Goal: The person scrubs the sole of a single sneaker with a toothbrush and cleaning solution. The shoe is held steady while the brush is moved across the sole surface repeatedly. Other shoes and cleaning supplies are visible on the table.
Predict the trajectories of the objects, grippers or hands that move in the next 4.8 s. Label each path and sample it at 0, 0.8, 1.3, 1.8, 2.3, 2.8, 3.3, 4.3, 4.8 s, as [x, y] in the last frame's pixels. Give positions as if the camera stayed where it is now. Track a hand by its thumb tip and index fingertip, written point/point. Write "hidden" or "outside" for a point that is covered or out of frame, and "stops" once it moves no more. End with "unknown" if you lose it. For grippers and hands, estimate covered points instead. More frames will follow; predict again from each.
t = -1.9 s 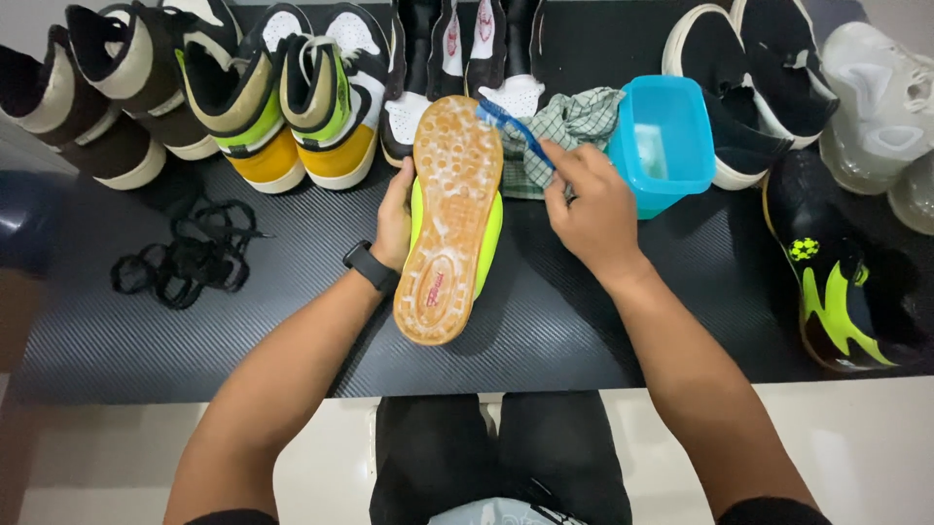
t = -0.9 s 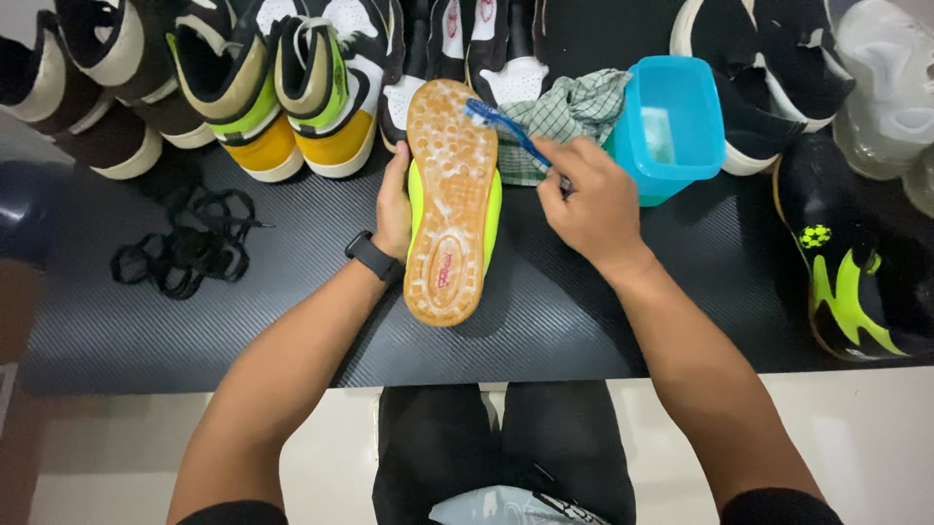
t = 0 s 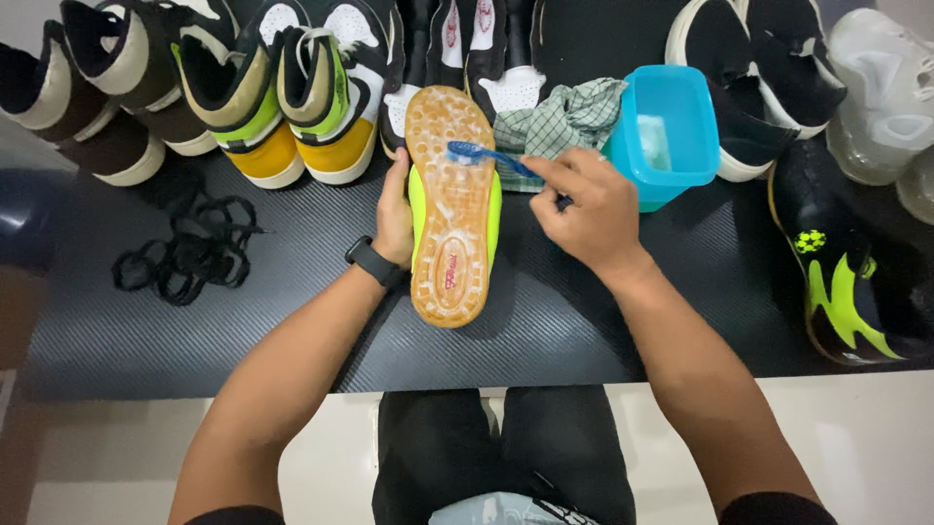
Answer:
neon green and black sneaker with gum sole: [452, 206] [468, 229] [475, 239] [472, 235] [463, 222] [436, 199] [440, 205] [444, 202] [442, 195]
blue toothbrush: [506, 160] [532, 129] [526, 133] [512, 153] [497, 174] [503, 172] [521, 139] [519, 137] [504, 197]
left hand: [410, 150]/[450, 152] [434, 166]/[458, 182] [452, 169]/[467, 193] [454, 158]/[476, 187] [432, 157]/[459, 172] [395, 143]/[429, 145] [401, 151]/[433, 147] [411, 159]/[445, 157] [367, 173]/[395, 168]
right hand: [555, 183]/[526, 164] [566, 169]/[546, 144] [563, 170]/[541, 146] [557, 177]/[523, 156] [546, 190]/[515, 178] [552, 187]/[520, 173] [561, 170]/[536, 147] [558, 168]/[534, 144] [533, 197]/[522, 190]

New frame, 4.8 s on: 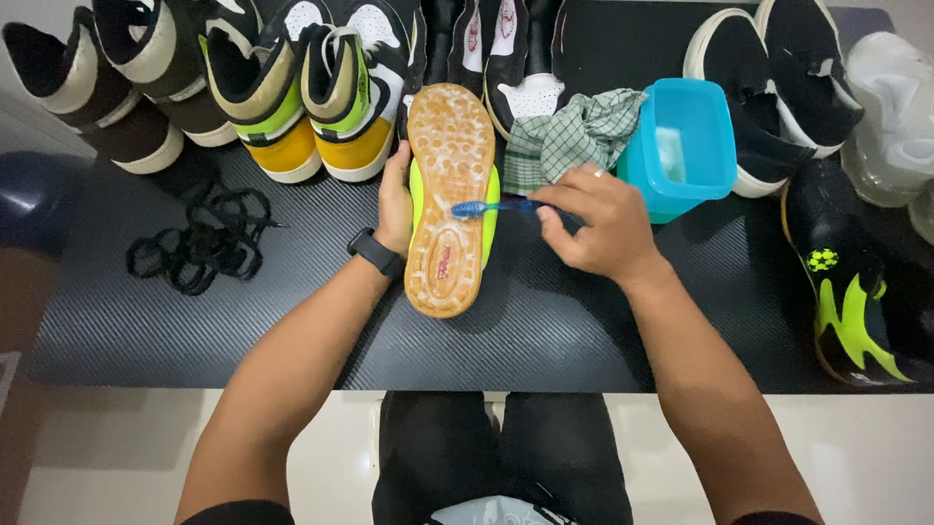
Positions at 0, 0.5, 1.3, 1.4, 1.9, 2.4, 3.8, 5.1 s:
blue toothbrush: [514, 206] [509, 220] [501, 255] [503, 244] [506, 245] [499, 254] [489, 242] [487, 200]
left hand: [377, 174]/[404, 171] [404, 156]/[436, 154] [409, 145]/[446, 144] [409, 145]/[443, 146] [408, 151]/[444, 154] [411, 149]/[441, 152] [420, 149]/[440, 158] [419, 143]/[445, 159]
right hand: [543, 207]/[532, 199] [532, 210]/[546, 226] [520, 225]/[545, 250] [524, 221]/[544, 242] [533, 219]/[553, 242] [519, 224]/[540, 244] [521, 222]/[541, 243] [519, 213]/[502, 203]

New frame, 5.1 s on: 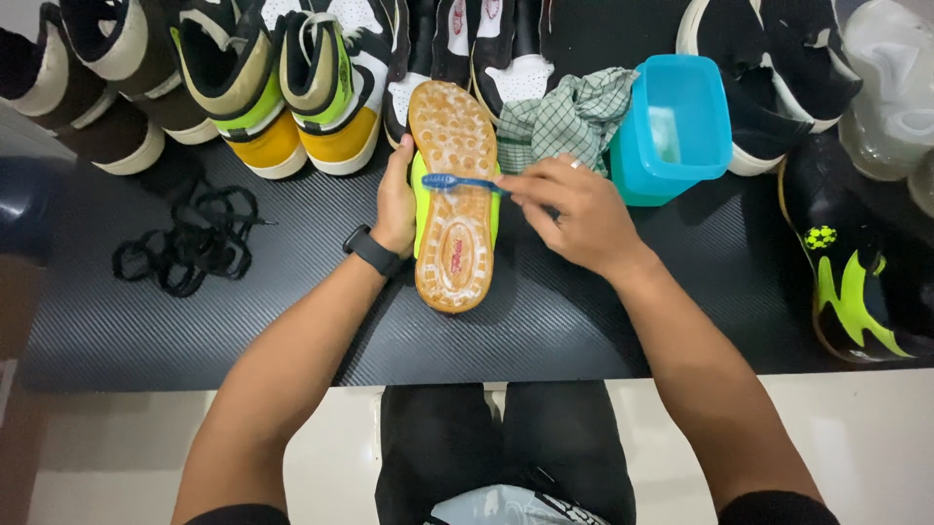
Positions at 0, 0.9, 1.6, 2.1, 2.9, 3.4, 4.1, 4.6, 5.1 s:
neon green and black sneaker with gum sole: [455, 197] [448, 192] [443, 193] [463, 202] [475, 219] [484, 231] [462, 216] [443, 196] [442, 194]
blue toothbrush: [485, 184] [500, 174] [507, 180] [502, 162] [507, 147] [532, 121] [529, 116] [521, 127] [508, 150]
left hand: [413, 128]/[440, 143] [409, 144]/[436, 139] [404, 137]/[441, 131] [423, 144]/[447, 154] [445, 151]/[471, 168] [467, 160]/[488, 188] [428, 153]/[466, 167] [405, 140]/[437, 137] [401, 139]/[438, 132]
right hand: [518, 196]/[500, 187] [538, 181]/[511, 171] [552, 184]/[518, 178] [551, 179]/[516, 166] [554, 168]/[522, 148] [573, 160]/[547, 135] [565, 158]/[544, 130] [562, 160]/[535, 137] [558, 174]/[523, 156]

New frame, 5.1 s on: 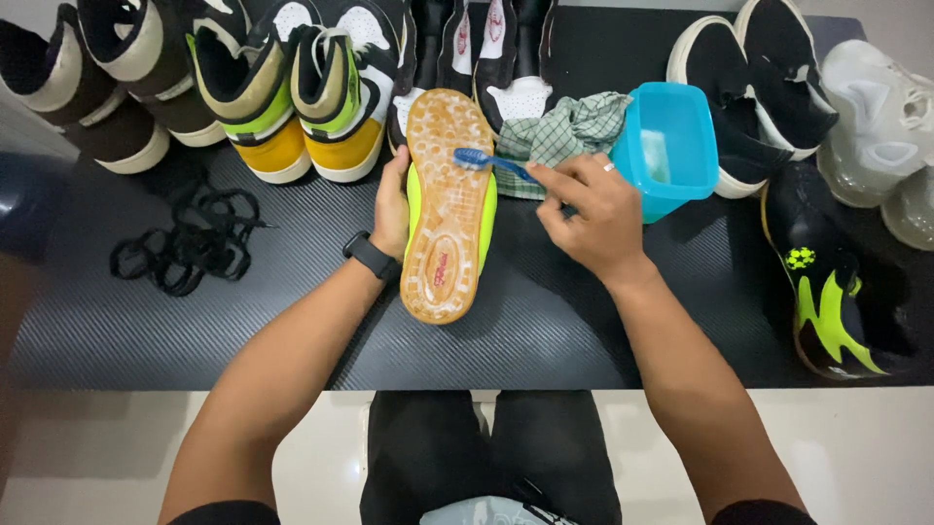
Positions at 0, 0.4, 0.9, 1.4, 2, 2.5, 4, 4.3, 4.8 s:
neon green and black sneaker with gum sole: [447, 206] [471, 217] [452, 207] [456, 213] [470, 230] [457, 218] [459, 229] [445, 204] [449, 201]
blue toothbrush: [512, 166] [496, 182] [515, 167] [516, 159] [517, 151] [530, 146] [537, 135] [526, 151] [516, 161]
left hand: [410, 152]/[446, 147] [428, 158]/[450, 164] [426, 146]/[456, 149] [425, 151]/[461, 154] [443, 168]/[469, 177] [431, 157]/[460, 167] [437, 162]/[463, 168] [412, 151]/[443, 150] [417, 146]/[451, 149]
right hand: [559, 191]/[527, 173] [544, 199]/[509, 181] [562, 188]/[530, 170] [563, 187]/[536, 168] [564, 177]/[538, 158] [569, 177]/[551, 160] [566, 178]/[551, 155] [558, 185]/[539, 162] [563, 189]/[534, 169]

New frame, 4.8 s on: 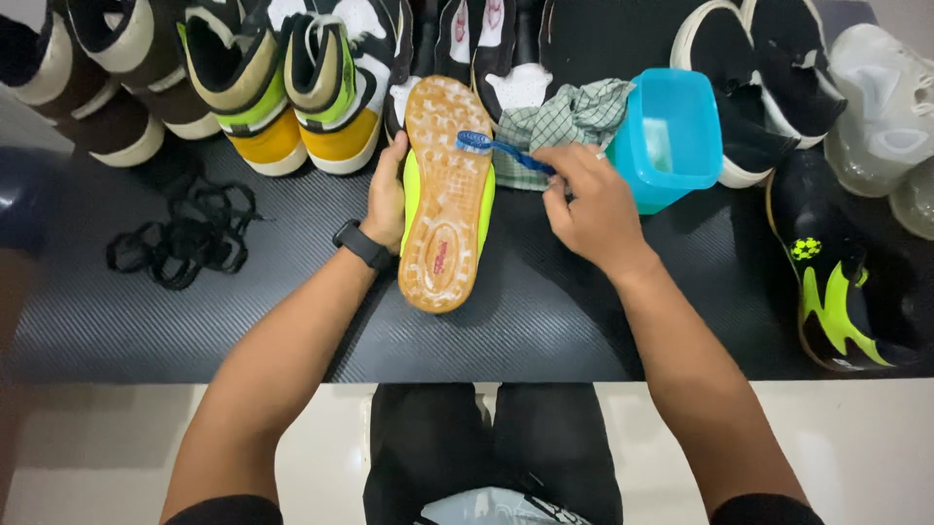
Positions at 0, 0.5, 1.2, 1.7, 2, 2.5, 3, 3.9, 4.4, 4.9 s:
neon green and black sneaker with gum sole: [445, 194] [448, 192] [451, 193] [455, 193] [456, 195] stops
blue toothbrush: [514, 152] [512, 185] [507, 266] [499, 273] [491, 286] [487, 259] [479, 273] [486, 228] [495, 195] [498, 187]
left hand: [411, 137]/[446, 141] [411, 139]/[444, 143] [413, 141]/[438, 142] [415, 140]/[437, 142] [419, 138]/[442, 143] [416, 136]/[438, 150] [425, 129]/[443, 148] stops
right hand: [562, 181]/[532, 160] [531, 192]/[526, 183] [516, 231]/[543, 244] [511, 238]/[543, 247] [504, 249]/[534, 258] [511, 229]/[537, 242] [499, 240]/[526, 251] [507, 214]/[523, 219] [525, 199]/[507, 191] [531, 193]/[509, 183]

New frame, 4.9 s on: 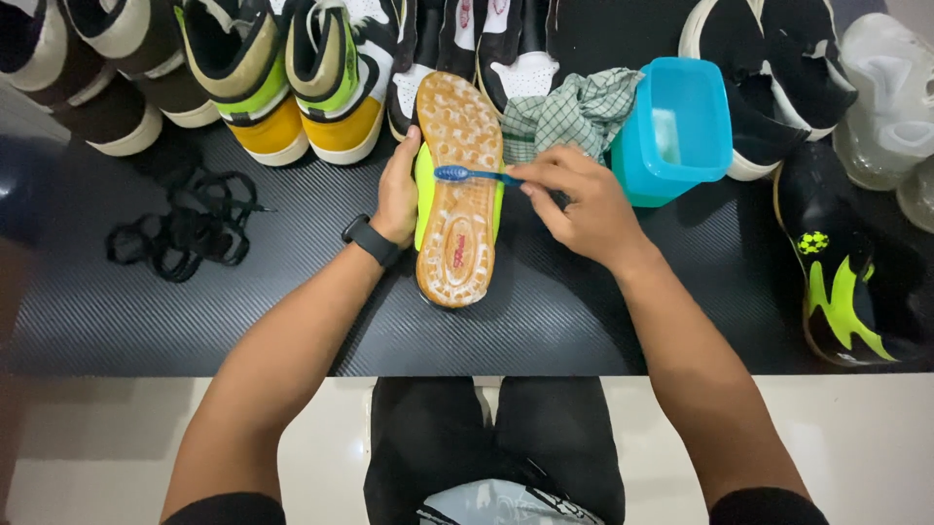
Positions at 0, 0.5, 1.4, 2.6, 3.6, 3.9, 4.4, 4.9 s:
neon green and black sneaker with gum sole: [458, 190] [451, 186] [440, 177] [446, 181] [443, 178] [449, 181] [475, 209] [482, 228]
blue toothbrush: [496, 176] [504, 175] [497, 191] [471, 213] [506, 215] [495, 197] [505, 150] [536, 120]
left hand: [424, 123]/[445, 141] [415, 127]/[439, 130] [397, 115]/[425, 116] [399, 121]/[426, 125] [402, 117]/[430, 123] [411, 122]/[440, 129] [438, 136]/[461, 145] [442, 151]/[456, 153]
right hand: [530, 182]/[508, 172] [538, 181]/[517, 168] [529, 192]/[510, 185] [511, 217]/[491, 208] [530, 209]/[516, 205] [531, 199]/[507, 193] [550, 170]/[523, 153] [569, 155]/[554, 136]

